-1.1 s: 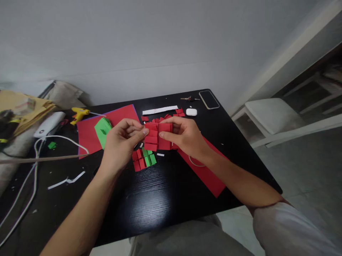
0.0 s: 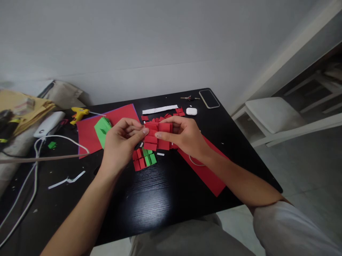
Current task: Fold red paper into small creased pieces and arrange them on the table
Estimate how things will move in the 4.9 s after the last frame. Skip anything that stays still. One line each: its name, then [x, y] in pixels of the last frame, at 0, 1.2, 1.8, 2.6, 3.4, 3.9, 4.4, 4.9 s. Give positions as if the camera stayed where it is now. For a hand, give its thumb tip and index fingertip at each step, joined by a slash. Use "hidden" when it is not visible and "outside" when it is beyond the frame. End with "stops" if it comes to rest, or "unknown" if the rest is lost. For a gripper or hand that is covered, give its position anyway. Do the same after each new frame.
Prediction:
red paper panel with folded tabs: [157, 136] [158, 136] [158, 136] [158, 137] [161, 133] [156, 141] [156, 142] [157, 144]
left hand: [150, 131]/[140, 128] [150, 130]/[140, 127] [150, 130]/[140, 128] [152, 133]/[148, 130] [160, 139]/[154, 141] [157, 139]/[150, 138] [155, 138]/[149, 139] [157, 142]/[150, 141]
right hand: [154, 137]/[159, 126] [154, 136]/[160, 126] [154, 137]/[159, 128] [155, 138]/[159, 129] [158, 128]/[163, 128] [155, 139]/[158, 137] [155, 140]/[159, 138] [157, 142]/[160, 138]

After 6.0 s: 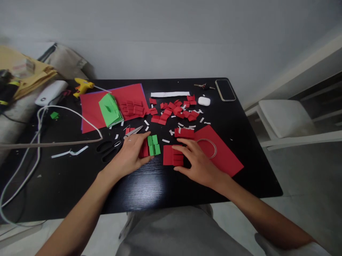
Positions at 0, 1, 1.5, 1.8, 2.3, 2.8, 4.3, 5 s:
red paper panel with folded tabs: [173, 155] [171, 161] [168, 161] [167, 161] [171, 159] [172, 161] [176, 164] [176, 164]
left hand: [152, 154]/[152, 133] [170, 173]/[172, 150] [170, 173]/[171, 149] [169, 173]/[171, 148] [165, 167]/[173, 152] [160, 164]/[161, 143] [151, 151]/[150, 142] [136, 139]/[134, 143]
right hand: [176, 165]/[170, 148] [175, 171]/[168, 147] [176, 171]/[168, 153] [177, 171]/[170, 158] [179, 169]/[173, 156] [178, 171]/[167, 161] [180, 148]/[175, 146] [203, 150]/[198, 133]

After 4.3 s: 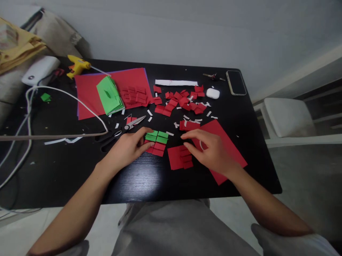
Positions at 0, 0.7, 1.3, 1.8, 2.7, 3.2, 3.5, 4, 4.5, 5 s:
roll of white tape: [208, 146] [211, 137] [194, 138] [191, 139] [192, 138] [195, 134] [223, 97] [212, 89] [217, 94] [212, 95]
black-handled scissors: [126, 128] [126, 128] [126, 127] [126, 128] [147, 106] [168, 86] [178, 76] [154, 71] [154, 90] [152, 94]
left hand: [154, 143]/[153, 133] [138, 129]/[135, 133] [113, 135]/[108, 137] [116, 140]/[109, 140] unknown
right hand: [186, 142]/[181, 140] [208, 145]/[205, 127] [198, 139]/[194, 132] [186, 125]/[181, 121] [198, 131]/[191, 127] [192, 140]/[186, 118] [216, 110]/[218, 70] [195, 111]/[201, 68] [201, 111]/[207, 74] [198, 117]/[206, 63]

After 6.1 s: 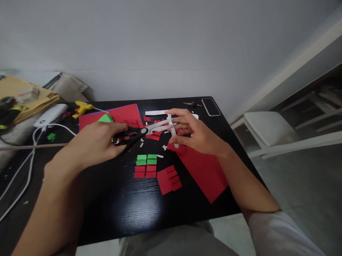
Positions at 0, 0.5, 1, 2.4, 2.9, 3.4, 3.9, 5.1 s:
roll of white tape: [174, 133] [175, 134] [181, 137] [193, 145] [193, 145] hidden hidden hidden
black-handled scissors: [143, 131] [142, 132] hidden [152, 140] stops
folded red paper strip: [176, 148] [176, 148] [176, 148] [176, 148] [176, 148] [173, 147] [172, 143] [169, 146]
small piece of white tape: hidden hidden [173, 124] [158, 123] [156, 126] [155, 128] [158, 132] [163, 137]
right hand: [169, 142]/[164, 113] [170, 144]/[163, 115] [180, 149]/[170, 126] [178, 118]/[155, 119] [173, 125]/[154, 122] [176, 153]/[173, 145] [171, 145]/[172, 143] [164, 140]/[160, 137]

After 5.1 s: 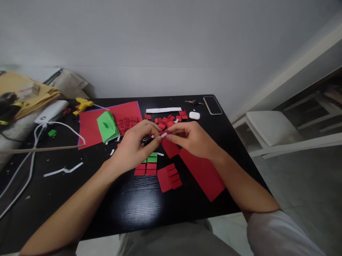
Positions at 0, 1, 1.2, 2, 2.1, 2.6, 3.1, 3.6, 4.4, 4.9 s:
roll of white tape: hidden hidden hidden [194, 143] [194, 143] [185, 128] [184, 120] [182, 119] stops
black-handled scissors: [152, 137] [152, 137] [152, 137] [152, 137] [152, 137] [147, 130] [144, 109] [147, 112] [143, 111] [145, 118]
folded red paper strip: [170, 144] [172, 138] [170, 142] [175, 149] stops
small piece of white tape: [164, 134] [164, 129] [164, 132] [169, 146] stops
left hand: [161, 137]/[158, 142] [157, 129]/[153, 133] [163, 134]/[159, 136] [138, 143]/[139, 139] [140, 143]/[140, 139] [135, 137]/[132, 137] [141, 124]/[131, 126] [144, 127]/[135, 128] [136, 127]/[130, 125] [134, 133]/[130, 129]
right hand: [165, 138]/[161, 135] [166, 129]/[165, 130] [163, 132]/[164, 133] [188, 147]/[184, 135] [192, 148]/[185, 136] [184, 134]/[178, 120] [184, 119]/[180, 102] [180, 123]/[179, 103] [179, 123]/[182, 93] [178, 123]/[175, 100]

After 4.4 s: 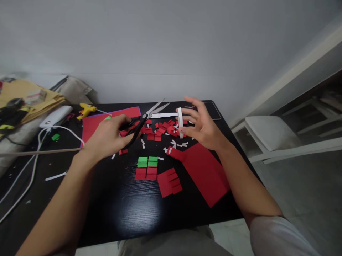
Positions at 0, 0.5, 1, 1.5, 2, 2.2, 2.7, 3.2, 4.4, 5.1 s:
roll of white tape: [181, 124] [179, 125] [178, 130] [179, 133] [188, 142] [193, 146] stops
black-handled scissors: [145, 117] [147, 123] [151, 127] [151, 128] [149, 131] [151, 136] [151, 141] [154, 141] stops
folded red paper strip: [176, 154] [176, 154] [176, 154] [176, 154] [176, 154] [176, 154] [176, 154] [176, 154] [173, 147] [168, 130]
small piece of white tape: hidden hidden hidden hidden [179, 133] [183, 135] [167, 130] [159, 128] [154, 129] [160, 132]
left hand: [138, 131]/[132, 130] [136, 137]/[132, 134] [138, 138]/[137, 134] [135, 139]/[137, 134] [139, 140]/[137, 139] [138, 142]/[139, 140] [143, 143]/[140, 144] [163, 131]/[159, 135] [155, 131]/[149, 138] [160, 136]/[157, 138]
right hand: [179, 129]/[182, 100] [178, 128]/[175, 107] [178, 132]/[172, 110] [178, 133]/[170, 114] [190, 149]/[177, 137] [195, 151]/[183, 143] [173, 125]/[164, 128] [171, 122]/[156, 125] [167, 148]/[174, 140] [166, 133]/[170, 132]

